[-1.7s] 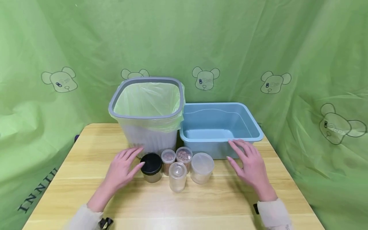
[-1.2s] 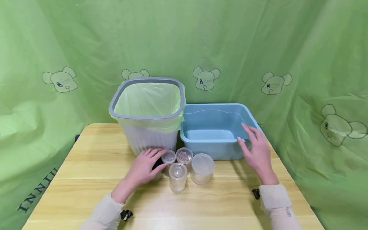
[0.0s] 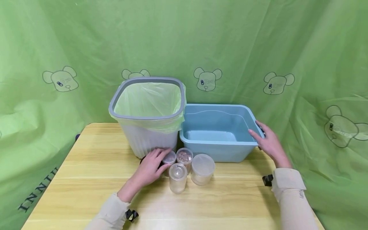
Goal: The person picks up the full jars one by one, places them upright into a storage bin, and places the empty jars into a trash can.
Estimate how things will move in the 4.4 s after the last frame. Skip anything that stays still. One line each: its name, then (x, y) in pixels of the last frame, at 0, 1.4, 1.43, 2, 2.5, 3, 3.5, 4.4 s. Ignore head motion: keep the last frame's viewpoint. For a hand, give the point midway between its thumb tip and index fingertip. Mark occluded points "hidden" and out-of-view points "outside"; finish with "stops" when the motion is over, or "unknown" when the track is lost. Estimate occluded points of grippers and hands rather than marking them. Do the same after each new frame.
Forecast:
small clear jar with brown contents: (169, 162) (183, 145) (185, 144) (207, 127) (217, 122) (213, 121) (209, 126) (208, 134)
left hand: (180, 156) (193, 138) (195, 137) (217, 119) (226, 113) (224, 112) (220, 118) (218, 129)

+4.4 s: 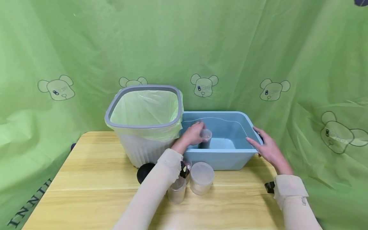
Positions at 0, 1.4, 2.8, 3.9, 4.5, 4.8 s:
left hand: (215, 134) (214, 136) (222, 142) (190, 162) (194, 165) (194, 165)

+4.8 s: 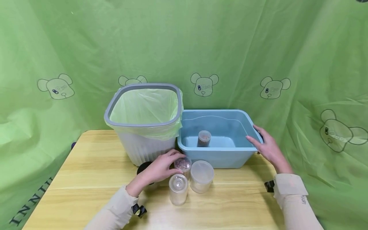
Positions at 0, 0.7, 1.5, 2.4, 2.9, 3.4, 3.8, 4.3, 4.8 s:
larger clear jar with reddish-brown contents: (183, 167) (180, 165) (182, 159) (197, 138) (205, 128) (208, 123) (203, 115) (198, 119) (197, 125)
left hand: (194, 164) (191, 161) (193, 151) (208, 129) (216, 117) (219, 111) (213, 106) (207, 110) (206, 116)

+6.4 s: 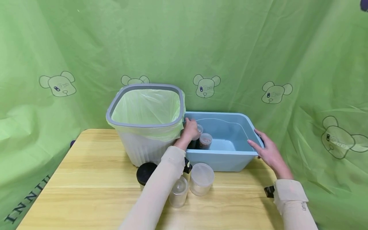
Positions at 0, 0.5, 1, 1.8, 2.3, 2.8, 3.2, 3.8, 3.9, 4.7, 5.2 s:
right hand: (261, 134) (260, 134) (260, 134) (260, 134) (260, 134) (260, 134) (260, 134) (260, 134) (260, 134) (256, 130) (213, 153)

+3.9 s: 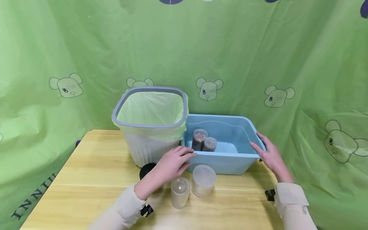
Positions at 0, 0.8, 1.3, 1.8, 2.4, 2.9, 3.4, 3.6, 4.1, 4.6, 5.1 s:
tall empty clear jar: (180, 192) (180, 192) (180, 192) (180, 192) (180, 194) (182, 190) (186, 175) (189, 166) (194, 146) (197, 123) (191, 112)
left hand: (203, 158) (183, 140) (146, 116) (137, 117) stops
right hand: (263, 136) (258, 132) (215, 155) (189, 179) (185, 188) (188, 181) (197, 163) (205, 155) (217, 136) (223, 119) (217, 110)

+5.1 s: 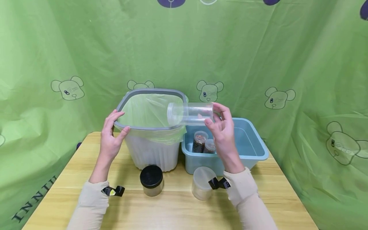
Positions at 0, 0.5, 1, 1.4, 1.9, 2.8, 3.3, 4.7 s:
tall empty clear jar: (191, 114) (181, 112) (173, 112) (175, 113) (173, 115) (174, 117) hidden hidden
right hand: (217, 111) (204, 108) (190, 105) (182, 109) (181, 111) (181, 113) (181, 113) (185, 115)

